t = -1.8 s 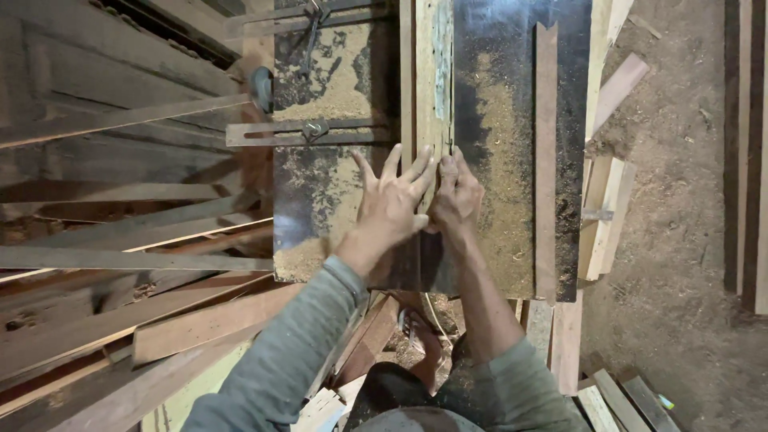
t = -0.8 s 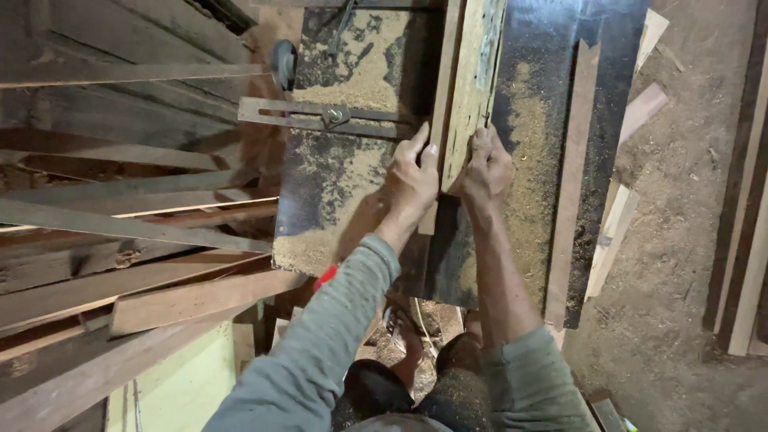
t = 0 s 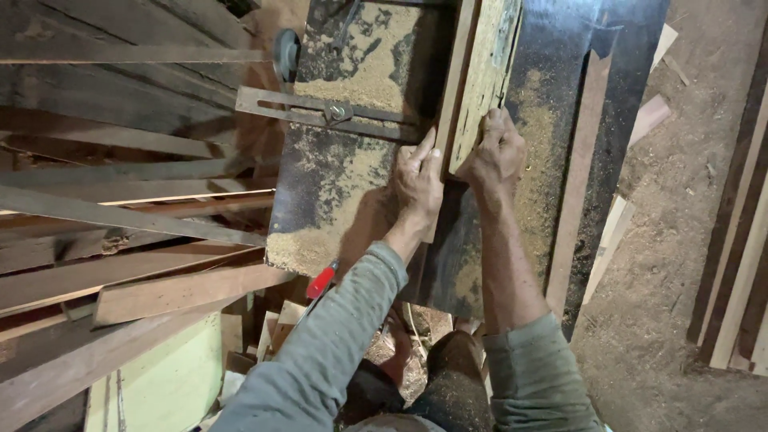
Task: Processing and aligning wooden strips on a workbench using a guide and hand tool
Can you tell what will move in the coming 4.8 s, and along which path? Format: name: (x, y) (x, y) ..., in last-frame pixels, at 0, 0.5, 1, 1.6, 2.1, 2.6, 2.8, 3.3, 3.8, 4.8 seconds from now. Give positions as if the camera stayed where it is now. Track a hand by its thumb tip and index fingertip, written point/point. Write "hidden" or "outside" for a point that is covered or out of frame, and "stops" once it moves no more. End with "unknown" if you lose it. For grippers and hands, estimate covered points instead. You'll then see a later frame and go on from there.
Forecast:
thick pale wooden board with a grooved edge: (491, 74) (495, 59) (497, 47) (500, 29) (503, 7) outside outside outside outside outside
left hand: (435, 153)/(431, 129) (437, 153)/(432, 129) (437, 152)/(434, 128) (436, 153)/(432, 129) (436, 155)/(433, 131) (435, 154)/(433, 131) (439, 154)/(435, 135) (434, 152)/(430, 131) (433, 148)/(430, 127) outside
right hand: (495, 109)/(495, 101) (503, 94)/(501, 90) (506, 73)/(495, 73) (506, 53)/(499, 55) (510, 38)/(495, 45) (517, 5)/(500, 25) outside outside (539, 39)/(565, 22) unknown

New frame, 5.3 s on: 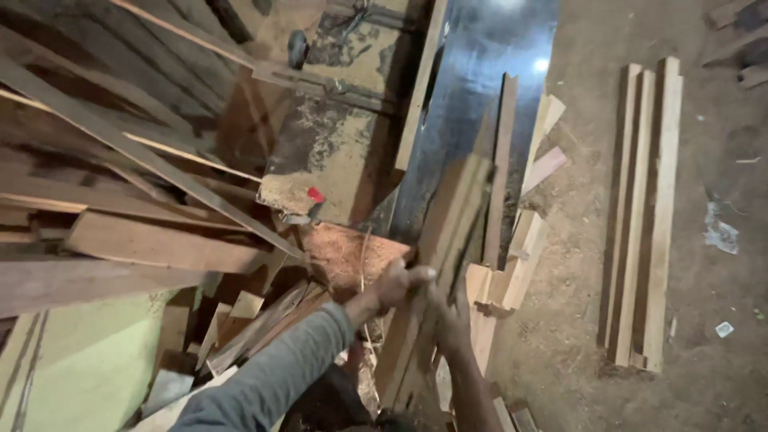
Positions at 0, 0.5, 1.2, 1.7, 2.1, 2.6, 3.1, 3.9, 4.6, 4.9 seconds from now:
thick pale wooden board with a grooved edge: (434, 278) (409, 224) (421, 183) (428, 159) (427, 151) (432, 140) (434, 121) (439, 100) (439, 86) (440, 83)
left hand: (445, 280)/(436, 253) (397, 255)/(391, 236) (402, 219)/(393, 213) (412, 281)/(411, 202) (403, 272)/(413, 223) (407, 251)/(414, 214) (405, 230)/(415, 194) (403, 200)/(421, 164) (408, 162)/(410, 134) (414, 174)/(420, 134)
right hand: (426, 296)/(442, 266) (413, 211)/(425, 201) (432, 175)/(437, 169) (435, 151)/(439, 151) (436, 144)/(439, 142) (439, 133)/(445, 135) (443, 113)/(439, 117) (431, 155)/(433, 151) (435, 138)/(440, 136) (437, 130)/(440, 127)

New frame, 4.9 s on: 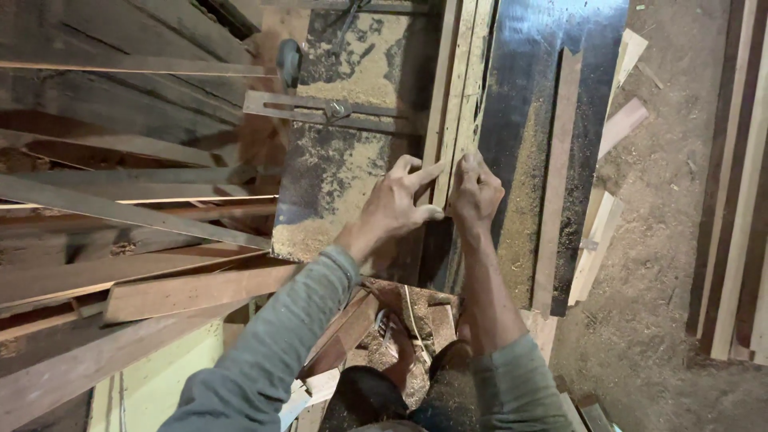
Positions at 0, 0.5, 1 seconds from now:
thick pale wooden board with a grooved edge: (466, 92) (466, 80) (468, 70)
left hand: (441, 217)/(444, 165) (440, 198)/(449, 153) (444, 182)/(452, 137)
right hand: (467, 153)/(471, 143) (466, 131)/(472, 123) (470, 114)/(469, 109)

